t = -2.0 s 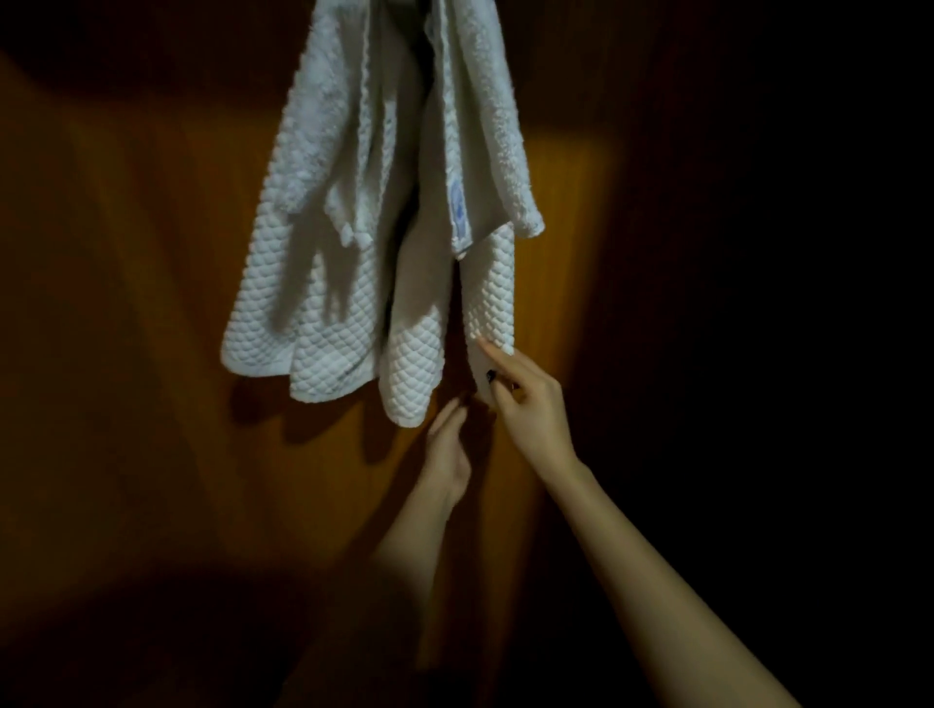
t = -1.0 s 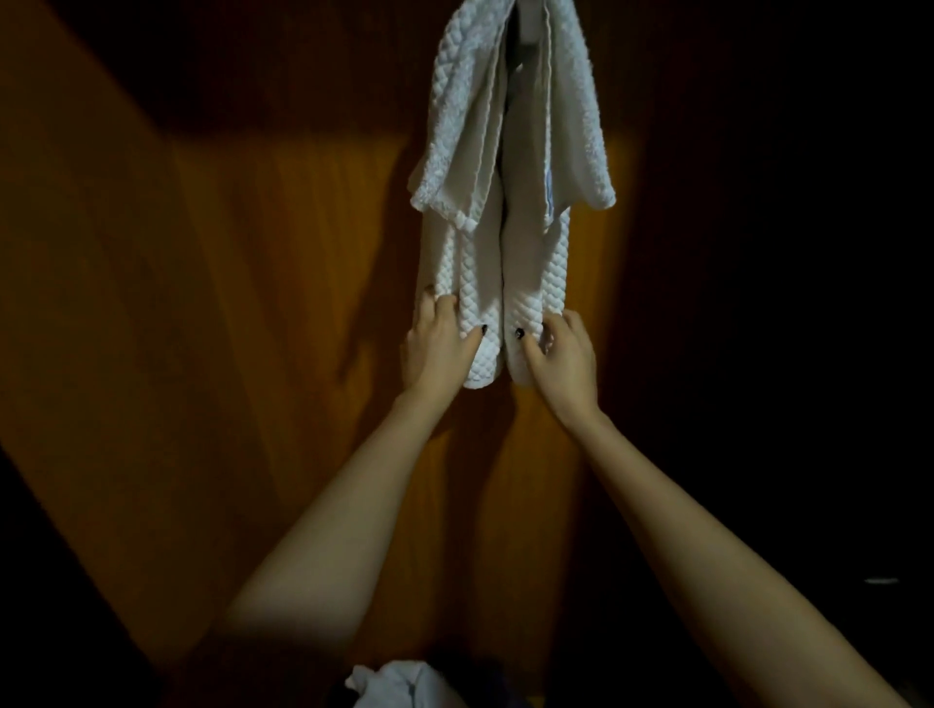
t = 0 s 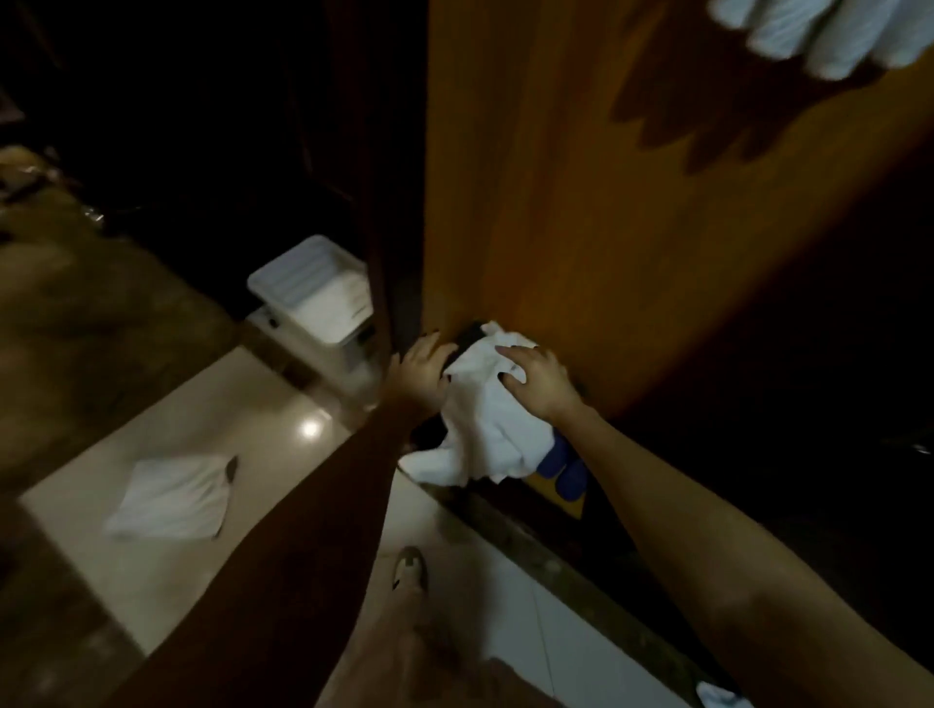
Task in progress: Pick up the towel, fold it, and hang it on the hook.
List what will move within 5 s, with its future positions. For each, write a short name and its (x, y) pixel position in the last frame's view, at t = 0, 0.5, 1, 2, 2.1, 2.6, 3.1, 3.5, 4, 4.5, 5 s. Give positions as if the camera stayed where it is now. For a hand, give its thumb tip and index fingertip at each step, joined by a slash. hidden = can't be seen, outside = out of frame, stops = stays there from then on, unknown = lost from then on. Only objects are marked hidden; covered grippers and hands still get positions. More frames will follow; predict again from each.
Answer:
small white towel: (175, 496) (175, 496) (175, 496) (175, 497) (174, 494) (183, 442) (149, 334) (101, 231) (220, 168) (435, 265) (584, 258)
left hand: (449, 371)/(454, 351) (218, 505)/(209, 474) (189, 543)/(173, 524) (206, 517)/(202, 514) (198, 514)/(195, 511) (129, 449)/(125, 451) (87, 343)/(77, 343) outside (151, 121)/(137, 101) (404, 213)/(386, 163) (583, 173)/(587, 138)
right hand: (500, 376)/(496, 350) (272, 463)/(257, 438) (235, 472)/(217, 460) (230, 461)/(223, 463) (227, 461)/(221, 463) (199, 397)/(204, 400) (169, 278)/(170, 287) (145, 155)/(157, 177) (246, 122)/(236, 141) (490, 212)/(480, 202) (614, 200)/(623, 191)

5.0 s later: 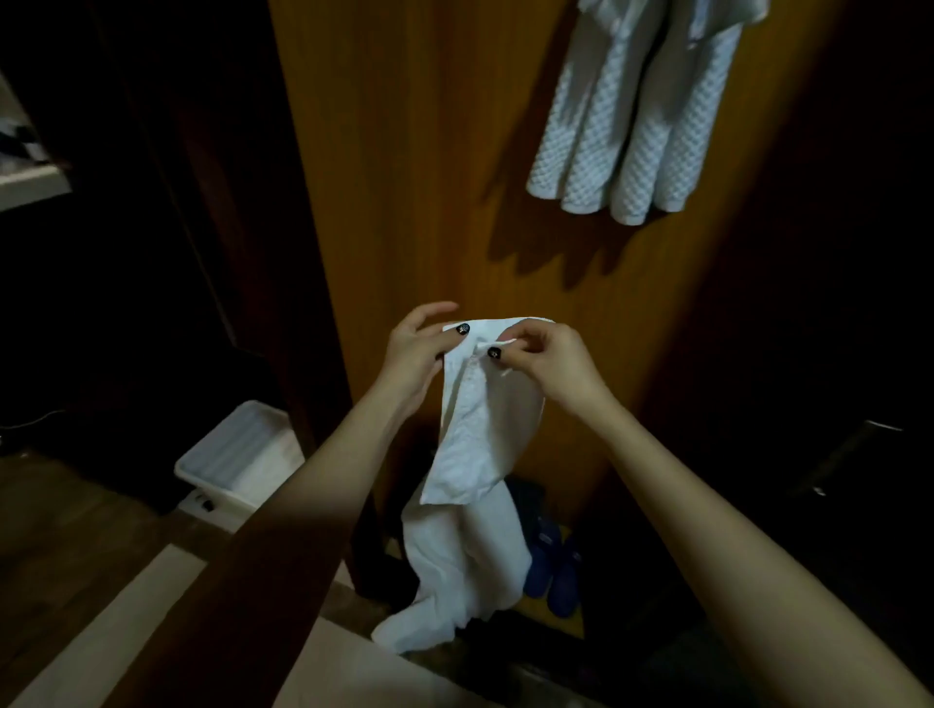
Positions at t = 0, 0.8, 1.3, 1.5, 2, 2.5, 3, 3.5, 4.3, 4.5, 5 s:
small white towel: (482, 412) (489, 408) (528, 367) (522, 365) (506, 359) (485, 368) (476, 355) (490, 381) (486, 340) (465, 333) (438, 331)
left hand: (464, 336)/(460, 309) (508, 315)/(516, 300) (557, 292)/(564, 280) (567, 274)/(572, 264) (502, 250)/(500, 241) (475, 276)/(498, 269) (492, 265)/(508, 244) (497, 282)/(499, 271) (523, 282)/(525, 248) (517, 258)/(535, 238) (514, 241)/(523, 219)
right hand: (495, 353)/(498, 348) (543, 311)/(557, 325) (569, 289)/(590, 304) (583, 286)/(601, 306) (610, 282)/(633, 293) (589, 278)/(596, 289) (604, 282)/(618, 218) (601, 294)/(594, 301) (593, 270)/(609, 275) (574, 282)/(547, 258) (536, 276)/(525, 258)

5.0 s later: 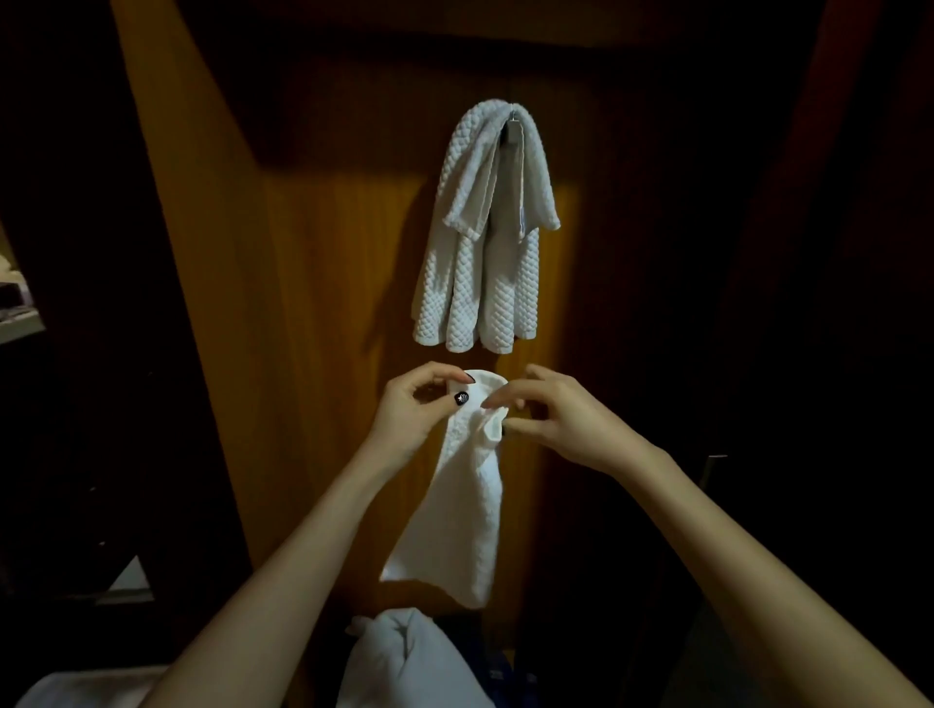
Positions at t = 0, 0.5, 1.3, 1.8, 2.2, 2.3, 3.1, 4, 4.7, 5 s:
small white towel: (458, 496) (506, 513) (502, 485) (502, 433) (523, 410) (523, 413) (535, 386) (556, 410) (545, 400) (550, 388)
left hand: (463, 397)/(471, 380) (474, 377)/(487, 372) (476, 373)/(477, 359) (484, 410)/(458, 379) (513, 401)/(483, 364) (520, 400)/(481, 358) (483, 399)/(486, 371) (521, 456)/(514, 449) (473, 473)/(483, 474) (509, 486)/(494, 474)
right hand: (496, 422)/(481, 409) (497, 391)/(535, 400) (495, 375)/(521, 383) (511, 331)/(513, 317) (531, 302)/(528, 290) (535, 298)/(531, 286) (576, 255)/(569, 244) (594, 283)/(586, 273) (600, 293)/(598, 283) (595, 292)/(595, 281)

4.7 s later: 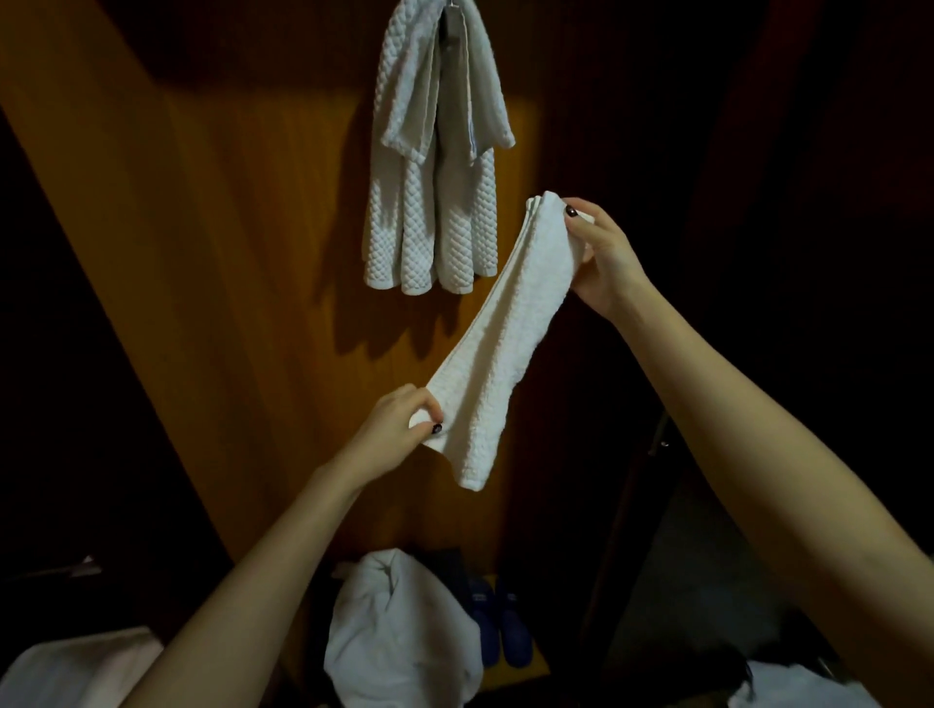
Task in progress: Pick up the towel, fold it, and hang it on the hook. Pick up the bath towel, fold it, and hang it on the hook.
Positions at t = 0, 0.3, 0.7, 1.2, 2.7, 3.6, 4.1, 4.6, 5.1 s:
small white towel: (504, 339) (509, 325) (505, 329) (459, 286) outside (891, 166) stops
left hand: (434, 420)/(444, 420) (472, 430)/(457, 419) (435, 413)/(429, 417) (360, 302)/(359, 292) (389, 99)/(393, 91) (435, 207)/(406, 158) (369, 462)/(361, 421) outside/(376, 687) outside
right hand: (559, 217)/(557, 206) (554, 216)/(553, 203) (586, 219)/(585, 208) (604, 253)/(587, 216) (499, 108)/(491, 103) (474, 182)/(489, 137) (438, 447)/(433, 424) (444, 642)/(436, 626) (436, 640)/(445, 621)

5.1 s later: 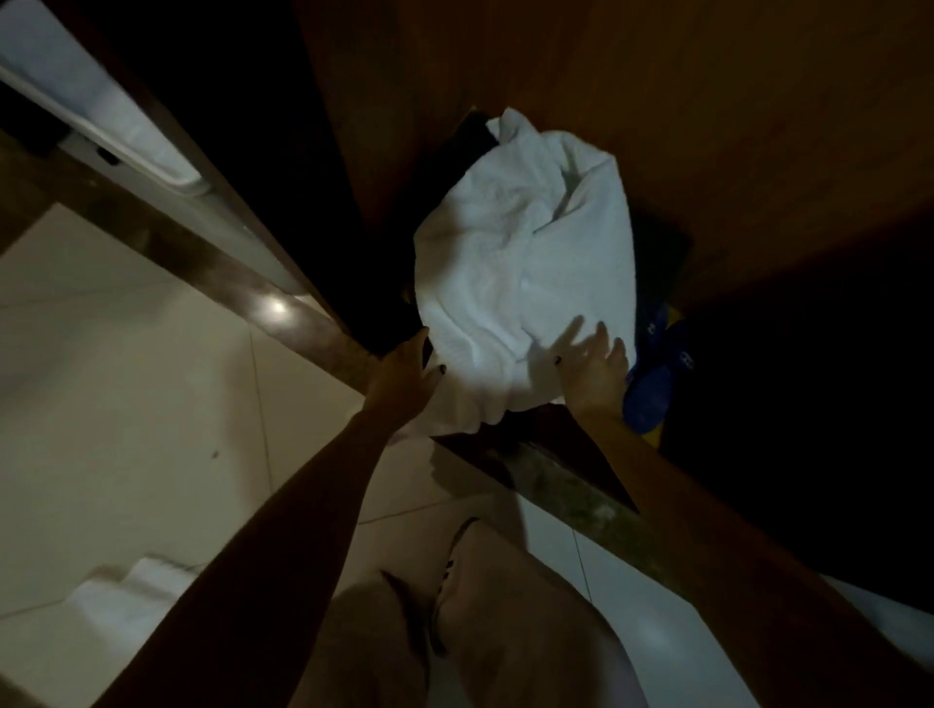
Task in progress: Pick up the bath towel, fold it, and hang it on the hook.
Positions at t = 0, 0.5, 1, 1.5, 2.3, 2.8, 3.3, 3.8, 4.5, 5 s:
white embossed bath towel: (522, 270) (521, 275) (629, 366) hidden hidden hidden hidden hidden hidden hidden
left hand: (443, 364)/(427, 332) (450, 338)/(446, 326) (685, 184)/(759, 121) unknown
right hand: (570, 341)/(598, 329) (590, 359)/(596, 365) (770, 277)/(736, 233) unknown

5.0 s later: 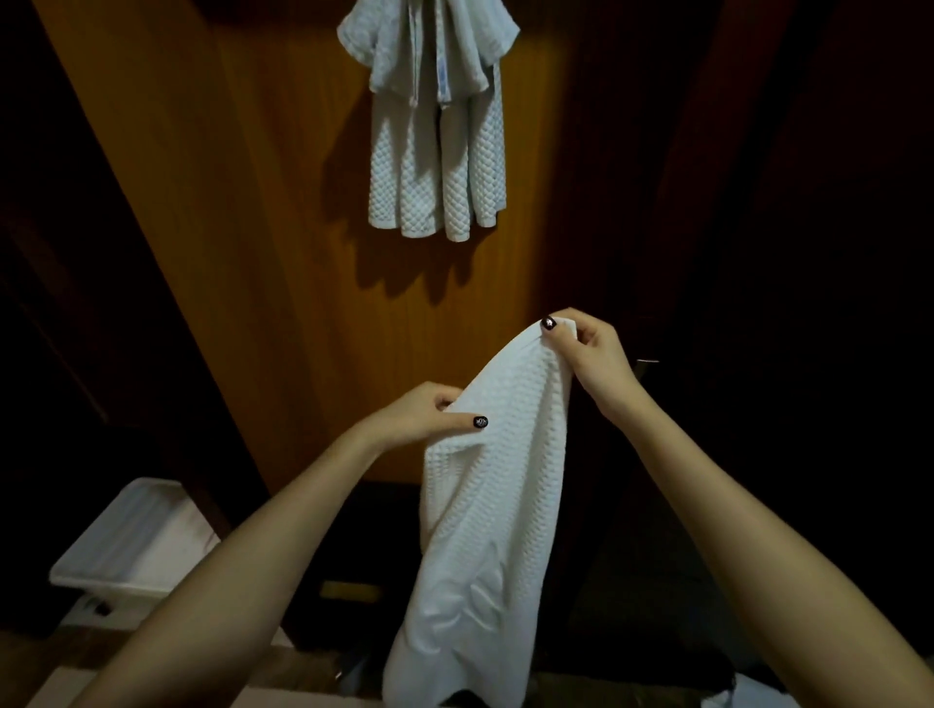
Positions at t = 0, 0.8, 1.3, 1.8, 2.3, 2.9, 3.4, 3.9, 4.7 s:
white embossed bath towel: (486, 518) (519, 466) (438, 482) (420, 477) (463, 468) (474, 446) (454, 455) (521, 463) (474, 454)
left hand: (487, 420)/(485, 420) (474, 370)/(468, 367) (463, 291)/(469, 281) (399, 288)/(406, 287) (456, 364)/(449, 349) (472, 282)/(450, 303) (431, 317)/(391, 324) (512, 340)/(508, 345) (482, 318)/(473, 318)
right hand: (543, 320)/(534, 335) (606, 318)/(594, 332) (546, 389)/(514, 373) (476, 365)/(468, 379) (473, 343)/(471, 346) (529, 376)/(538, 381) (520, 341)/(529, 361) (518, 338)/(523, 344) (529, 317)/(531, 336)

